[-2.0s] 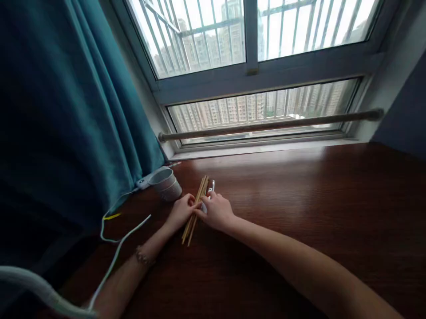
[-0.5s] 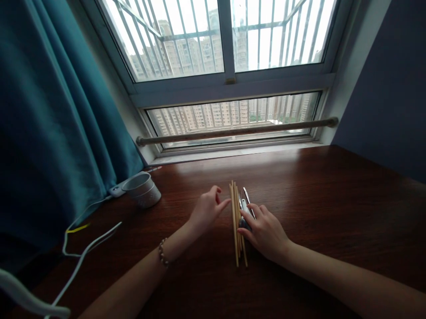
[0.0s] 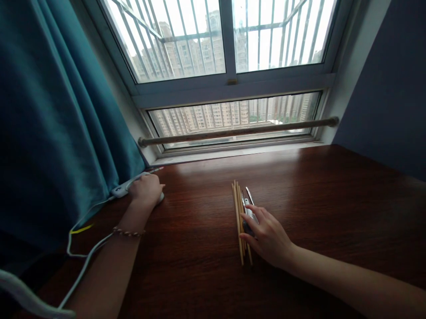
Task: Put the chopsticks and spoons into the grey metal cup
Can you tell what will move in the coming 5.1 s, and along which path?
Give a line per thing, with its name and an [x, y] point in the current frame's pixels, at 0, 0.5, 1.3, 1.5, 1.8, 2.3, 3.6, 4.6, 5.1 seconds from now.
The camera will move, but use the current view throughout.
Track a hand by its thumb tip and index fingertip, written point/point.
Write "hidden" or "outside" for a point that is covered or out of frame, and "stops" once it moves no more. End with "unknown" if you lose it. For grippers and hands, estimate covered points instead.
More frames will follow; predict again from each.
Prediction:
grey metal cup: [150, 191] [190, 185] [272, 174] [283, 173] [281, 177] stops
right hand: [242, 235]/[242, 217] [243, 233]/[242, 216] [262, 189]/[278, 173] [271, 182]/[288, 173] [271, 185]/[288, 175] [272, 183]/[296, 170] [250, 221]/[253, 224] [246, 216]/[249, 219] [236, 208]/[240, 207]

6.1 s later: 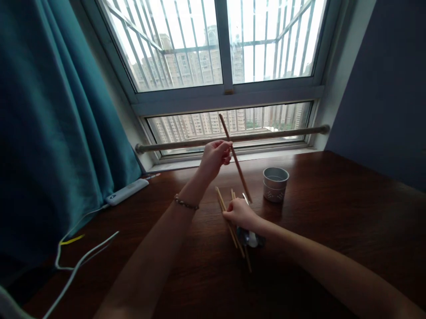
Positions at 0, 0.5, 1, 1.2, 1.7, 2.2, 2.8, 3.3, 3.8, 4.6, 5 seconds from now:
pair of wooden chopsticks: [236, 159] [275, 152] [284, 158] stops
pair of wooden chopsticks: [228, 220] [230, 217] [231, 213] [246, 175] [308, 133] [287, 153] [290, 158] stops
pair of wooden chopsticks: [242, 233] [242, 233] [242, 233] [242, 233] [242, 233] [241, 231] [237, 231] [225, 202] [275, 119] [291, 159] [291, 159]
metal spoon: [255, 229] [255, 229] [255, 229] [255, 229] [255, 229] [255, 229] [255, 229] [255, 229] [255, 229] [256, 222] [256, 219]
metal spoon: [242, 230] [242, 230] [242, 230] [242, 230] [242, 230] [242, 230] [242, 230] [242, 230] [242, 230] [242, 230] [237, 222]
left hand: [232, 144]/[228, 150] [276, 152]/[273, 153] [273, 146]/[264, 140] [230, 136]/[222, 131] [237, 198]/[232, 200] [239, 201]/[232, 201] [238, 202]/[232, 203] [221, 178]/[220, 184] [260, 116]/[260, 113] [266, 161]/[263, 159] [237, 199]/[232, 203]

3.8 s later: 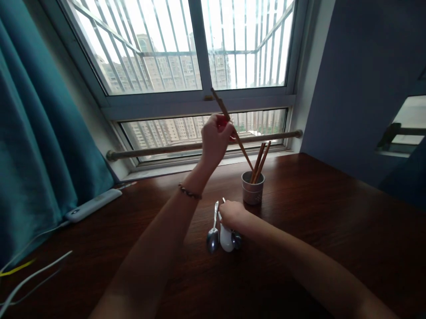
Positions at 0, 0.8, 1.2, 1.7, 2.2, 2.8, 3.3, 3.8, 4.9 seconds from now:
pair of wooden chopsticks: [233, 131] [265, 161] stops
metal spoon: [234, 230] [234, 226] [234, 224] [258, 156] [251, 172] [252, 164] stops
metal spoon: [214, 229] [214, 229] [213, 228] [212, 229] [209, 229] [192, 195] [239, 154] [243, 164] [243, 164]
white ceramic spoon: [226, 235] [226, 235] [226, 235] [226, 235] [226, 235] [226, 235] [226, 235] hidden [229, 181]
left hand: [229, 125]/[229, 122] [242, 166]/[239, 165] [217, 205]/[211, 210] [218, 206]/[211, 210] [216, 207]/[212, 212] [195, 171]/[193, 178] [231, 142]/[230, 142] [238, 159]/[236, 158] [208, 209]/[208, 210]

